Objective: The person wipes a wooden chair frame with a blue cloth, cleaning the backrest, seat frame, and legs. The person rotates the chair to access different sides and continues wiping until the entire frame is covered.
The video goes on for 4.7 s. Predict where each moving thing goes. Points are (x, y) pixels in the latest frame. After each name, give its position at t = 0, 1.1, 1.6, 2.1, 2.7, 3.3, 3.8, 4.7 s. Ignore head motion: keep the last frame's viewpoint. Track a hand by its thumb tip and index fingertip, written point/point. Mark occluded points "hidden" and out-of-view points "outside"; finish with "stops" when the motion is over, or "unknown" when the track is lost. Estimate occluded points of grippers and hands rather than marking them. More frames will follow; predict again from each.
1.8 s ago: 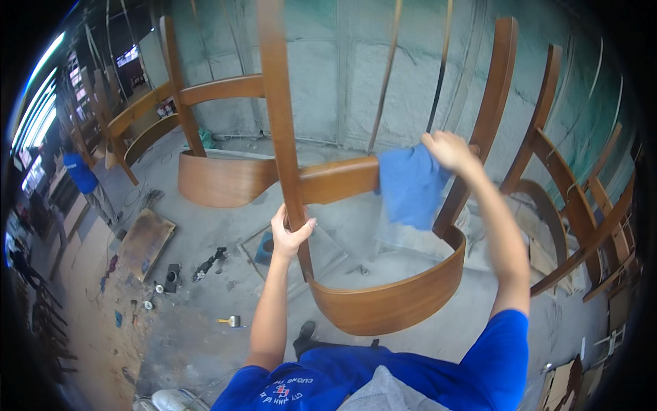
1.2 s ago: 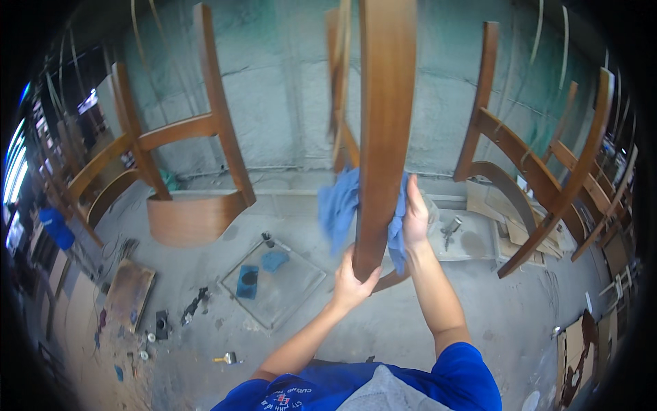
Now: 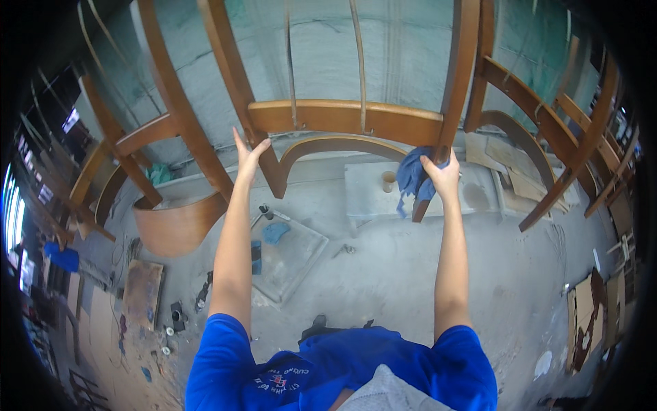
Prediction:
blue cloth: (415, 177) (468, 4) (434, 174) (451, 215) (337, 217) (342, 198) (221, 270) (221, 271)
wooden chair frame: (344, 118) (350, 135) (326, 134) (326, 130) (297, 106) (305, 140) (165, 140) (165, 140)
left hand: (264, 139)/(245, 130) (253, 185)/(250, 177) (237, 181)/(237, 177) (287, 198)/(261, 178) (299, 288)/(296, 280) (297, 371)/(300, 370) (240, 303)/(238, 292) (192, 274)/(219, 265)
right hand: (423, 157)/(433, 145) outside (433, 166)/(449, 150) (456, 206)/(477, 193) (345, 209)/(355, 191) (357, 191)/(368, 177) (234, 273)/(229, 268) (228, 271)/(231, 264)

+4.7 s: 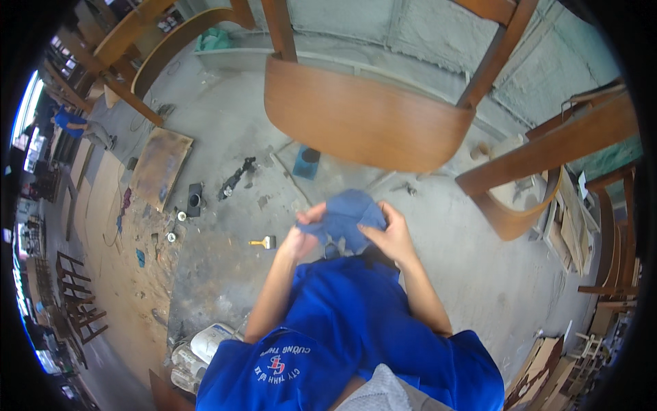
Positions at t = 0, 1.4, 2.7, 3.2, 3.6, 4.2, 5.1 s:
blue cloth: (347, 219) (493, 191) (443, 167) (444, 150) (417, 163) (429, 206) (509, 135)
wooden chair frame: (390, 62) (390, 62) outside outside (394, 1) (424, 2) outside
left hand: (299, 213)/(335, 204) (385, 99)/(382, 82) (326, 121)/(303, 132) (309, 133)/(286, 142) (266, 114)/(250, 133) (301, 116)/(282, 136) (351, 126)/(330, 145)
right hand: (360, 225)/(365, 215) (496, 185)/(494, 171) (443, 151)/(434, 142) (455, 130)/(442, 120) (439, 137)/(428, 131) (451, 182)/(439, 169) (530, 116)/(538, 113)

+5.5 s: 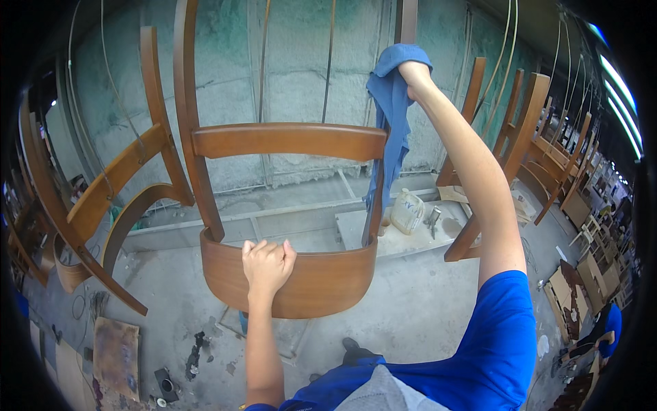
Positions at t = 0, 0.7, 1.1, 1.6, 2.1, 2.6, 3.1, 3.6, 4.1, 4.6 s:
blue cloth: (391, 103) (375, 269) (435, 178) (395, 153) (401, 155) (391, 251) (370, 249) (406, 86) (423, 46) (383, 127)
wooden chair frame: (287, 139) (294, 138) (307, 139) (294, 142) (305, 143) (308, 146) (309, 148) (299, 146) (304, 138) (292, 158)
left hand: (287, 243)/(280, 262) (276, 242)/(269, 258) (267, 243)/(258, 259) (276, 247)/(267, 264) (280, 248)/(271, 265) (271, 251)/(263, 267) (265, 253)/(255, 269) (271, 247)/(263, 262) (332, 254)/(322, 260) (249, 238)/(194, 213)
right hand: (388, 52)/(384, 56) (370, 252)/(362, 254) (436, 197)/(410, 185) (406, 139)/(404, 126) (421, 114)/(405, 113) (407, 236)/(394, 226) (384, 260)/(382, 246) (403, 59)/(414, 53) (408, 50)/(437, 38) (374, 127)/(372, 125)

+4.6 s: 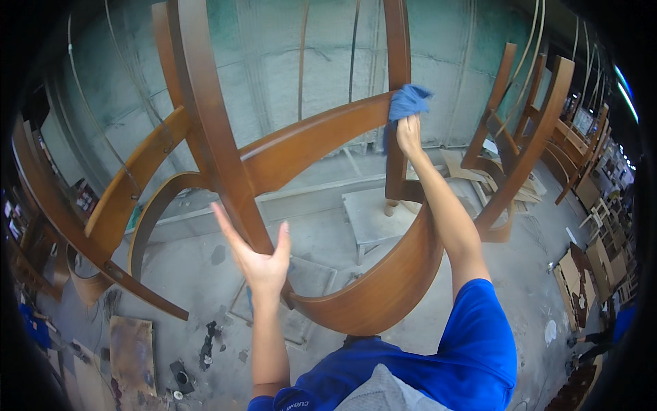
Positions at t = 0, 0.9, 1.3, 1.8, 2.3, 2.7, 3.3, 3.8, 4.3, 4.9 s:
blue cloth: (408, 105) (355, 132) (390, 147) (440, 142) (412, 167) (321, 182) (327, 152) (360, 180) (359, 5) (431, 150)
wooden chair frame: (313, 139) (309, 138) (347, 140) (348, 139) (329, 138) (396, 118) (398, 110) (350, 97) (348, 133) (370, 100)
left hand: (279, 227)/(217, 205) (268, 218)/(231, 187) (298, 213)/(266, 178) (278, 218)/(252, 178) (271, 219)/(242, 183) (309, 225)/(268, 197) (303, 249)/(285, 211) (350, 276)/(334, 243) (380, 253)/(356, 238) (322, 297)/(319, 286)
right hand: (399, 105)/(396, 103) (347, 123)/(361, 115) (373, 144)/(369, 144) (432, 154)/(434, 134) (401, 156)/(402, 124) (308, 199)/(300, 172) (293, 173)/(313, 129) (337, 176)/(342, 111) outside (432, 120)/(471, 109)

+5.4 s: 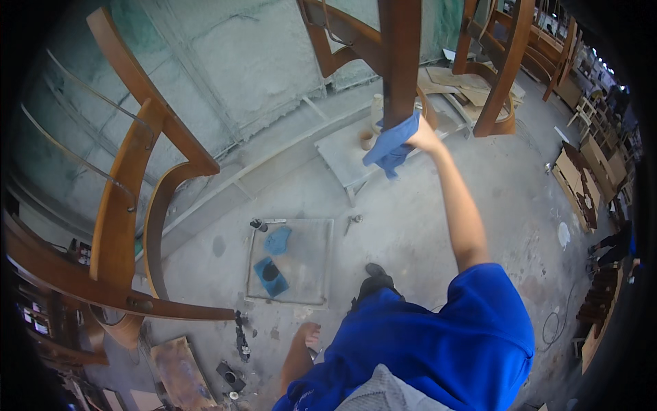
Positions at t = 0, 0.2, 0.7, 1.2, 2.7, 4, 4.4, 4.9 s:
blue cloth: (392, 144) (376, 165) (377, 250) (395, 140) (422, 116) (401, 69) (348, 22) (443, 120)
wooden chair frame: (359, 41) (354, 63) (285, 166) (286, 73) (322, 32) (317, 23) (333, 34) (355, 30)
left hand: (318, 326)/(319, 327) (311, 282)/(308, 279) (353, 196)/(296, 171) (290, 188)/(245, 171) (258, 154)/(232, 125) (282, 148)/(250, 123) (349, 169)/(326, 142) (408, 180)/(385, 161)
right hand: (387, 133)/(388, 117) (371, 144)/(362, 140) (355, 242)/(354, 230) (414, 150)/(398, 125) (410, 116)/(410, 104) (398, 52)/(396, 51) (346, 35)/(340, 18) (468, 98)/(438, 90)

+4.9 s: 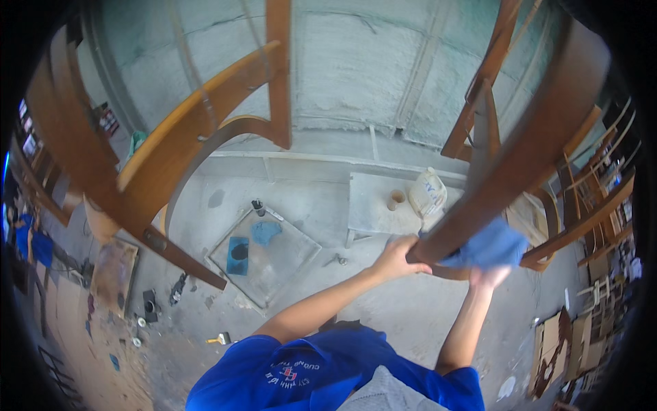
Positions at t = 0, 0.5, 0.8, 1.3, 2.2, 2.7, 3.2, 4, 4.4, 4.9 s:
blue cloth: (488, 247) (404, 325) (381, 339) (318, 239) (199, 68) (376, 25) (331, 197) (337, 204) (330, 202) (358, 181)
wooden chair frame: (488, 149) (518, 152) stops
wooden chair frame: (190, 123) (190, 123) (190, 123) (218, 112) (258, 129) (305, 85) (278, 70) (237, 97) (221, 104) (251, 105)
left hand: (426, 272)/(418, 244) (391, 314)/(392, 310) (245, 295)/(251, 296) (219, 244)/(165, 225) (303, 247)/(247, 210) (349, 267)/(332, 208) (286, 225)/(273, 218) (186, 201)/(177, 182) (141, 193)/(130, 176) (157, 180)/(147, 162)
right hand: (518, 242)/(501, 220) (427, 320)/(407, 312) (408, 326)/(393, 318) (312, 239)/(291, 223) outside unknown

